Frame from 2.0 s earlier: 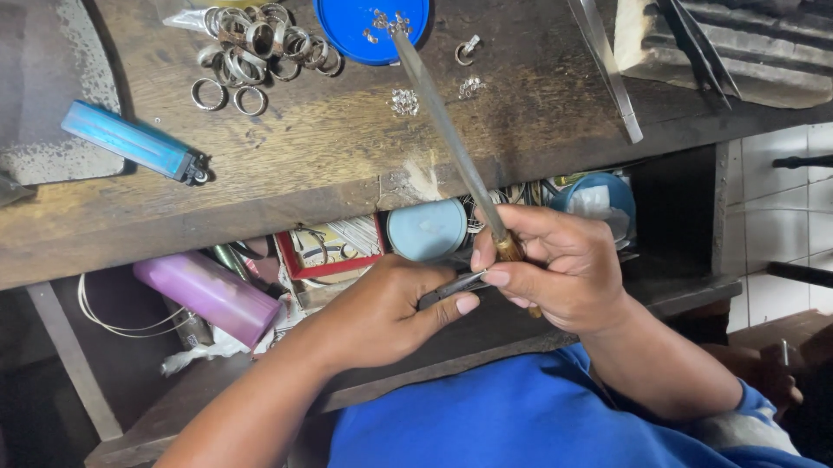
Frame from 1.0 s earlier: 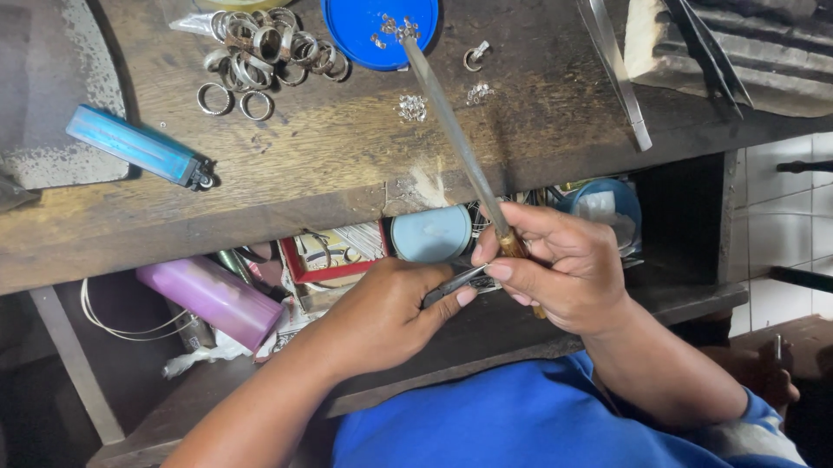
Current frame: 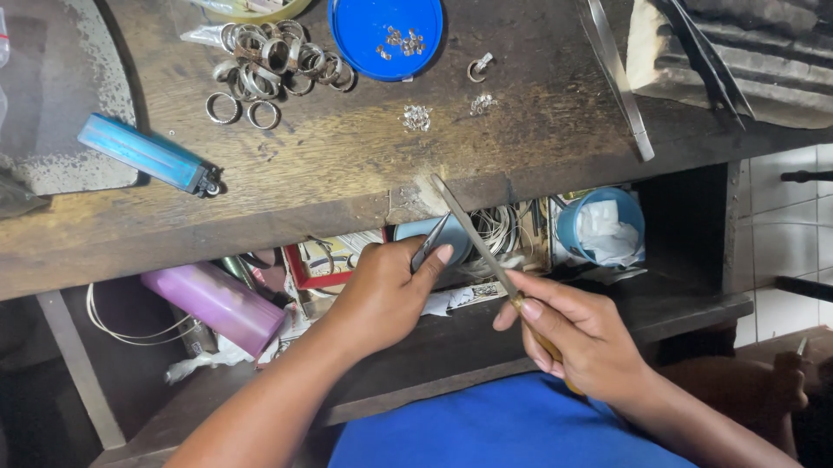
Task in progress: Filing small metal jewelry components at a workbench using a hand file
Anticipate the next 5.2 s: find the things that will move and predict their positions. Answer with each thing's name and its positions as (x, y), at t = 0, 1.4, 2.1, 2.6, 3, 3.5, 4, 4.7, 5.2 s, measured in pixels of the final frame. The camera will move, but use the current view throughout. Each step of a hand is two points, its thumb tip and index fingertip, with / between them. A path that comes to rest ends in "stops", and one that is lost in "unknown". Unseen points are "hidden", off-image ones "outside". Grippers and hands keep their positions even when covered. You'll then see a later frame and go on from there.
metal hand file with wooden handle: (506, 283) (495, 272) (467, 192) (472, 195) (469, 188) (498, 239) (487, 239) (520, 236) (478, 268)
small needle-nose pliers: (428, 244) (430, 243) (442, 285) (446, 295) (443, 293) (420, 245) (423, 242) (426, 245) (437, 250)
left hand: (448, 250)/(431, 279) (448, 249)/(435, 279) (461, 297)/(443, 309) (466, 312)/(436, 321) (465, 308)/(434, 320) (436, 251)/(411, 280) (434, 242)/(415, 280) (440, 245)/(424, 282) (460, 251)/(456, 286)
right hand: (529, 309)/(507, 269) (515, 305)/(498, 265) (490, 284)/(497, 212) (485, 284)/(491, 220) (484, 284)/(498, 217) (526, 276)/(509, 235) (514, 259)/(491, 230) (545, 270)/(528, 232) (496, 299)/(481, 252)

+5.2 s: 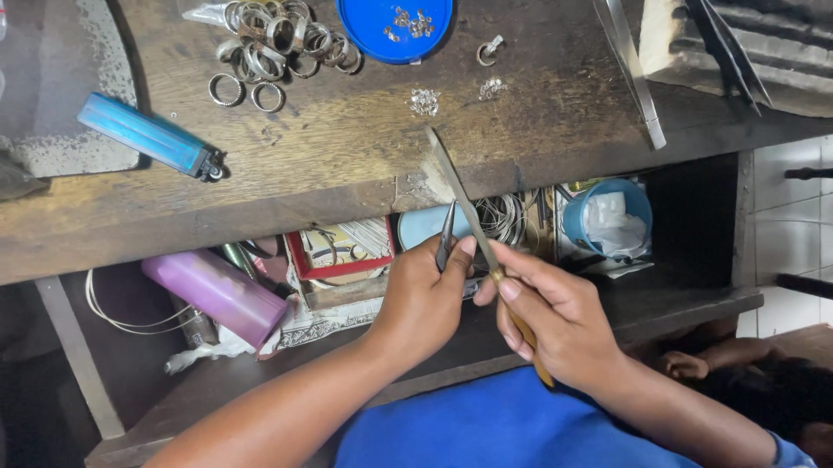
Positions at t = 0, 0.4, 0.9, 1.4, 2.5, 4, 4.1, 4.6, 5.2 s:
metal hand file with wooden handle: (488, 257) (500, 149) (490, 152) (507, 185) (493, 256) (482, 198) (483, 195) (489, 184) (483, 185)
small needle-nose pliers: (445, 239) (462, 264) (464, 270) (440, 240) (446, 234) (458, 291) stops
left hand: (469, 240)/(464, 277) (489, 268)/(469, 301) (493, 278)/(466, 307) (464, 247)/(440, 280) (464, 240)/(456, 272) (480, 309)/(449, 322) (480, 312)/(449, 324) (481, 314)/(446, 323) (479, 307)/(448, 318)
right hand: (506, 288)/(492, 241) (504, 241)/(519, 166) (500, 242)/(510, 165) (522, 245)/(523, 184) (512, 290)/(499, 243) (497, 277)/(505, 210) stops

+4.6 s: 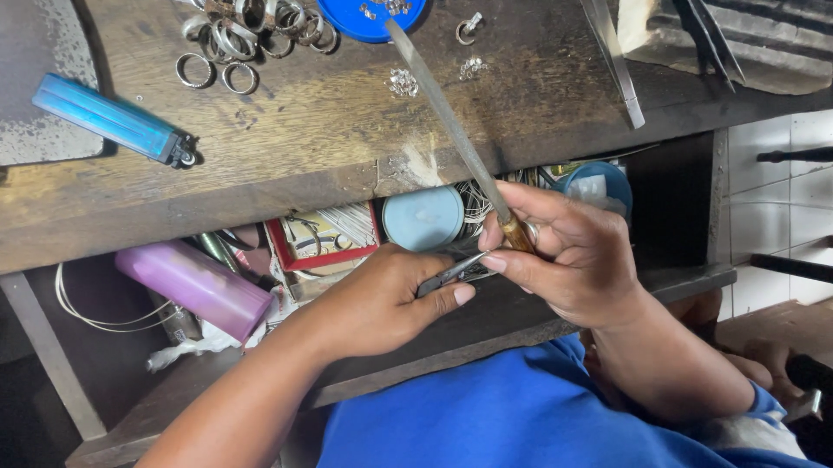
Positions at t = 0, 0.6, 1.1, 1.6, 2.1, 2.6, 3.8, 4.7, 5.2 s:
metal hand file with wooden handle: (474, 162) (468, 165) (510, 223) (476, 208) (475, 206) (469, 199) (483, 217) (453, 185) (452, 177)
small needle-nose pliers: (446, 276) (445, 272) (417, 217) (417, 218) (418, 218) (418, 217) (416, 217) (430, 259) (432, 261)
left hand: (469, 295)/(434, 306) (467, 288)/(436, 301) (438, 221)/(413, 256) (435, 222)/(404, 253) (435, 222)/(402, 253) (436, 222)/(403, 253) (435, 223)/(397, 253) (448, 272)/(414, 285) (452, 277)/(421, 289)
right hand: (485, 261)/(500, 183) (483, 262)/(494, 185) (533, 248)/(512, 208) (504, 242)/(481, 201) (506, 235)/(483, 196) (497, 231)/(475, 192) (510, 247)/(489, 210) (474, 245)/(473, 186) (470, 250)/(478, 186)

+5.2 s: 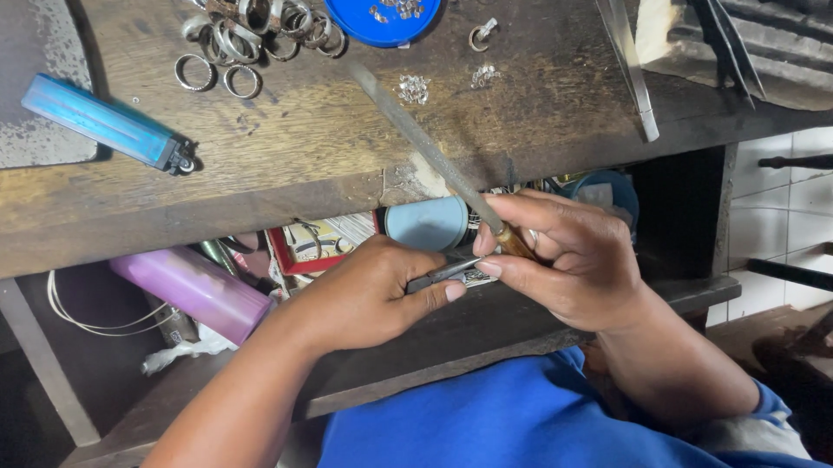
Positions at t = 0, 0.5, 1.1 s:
metal hand file with wooden handle: (463, 190) (458, 185) (522, 263)
small needle-nose pliers: (439, 274) (437, 268) (421, 227)
left hand: (460, 292)/(427, 302) (456, 282)/(424, 296) (441, 231)/(420, 262)
right hand: (479, 264)/(491, 201) (479, 251)/(488, 193) (548, 289)/(524, 250)

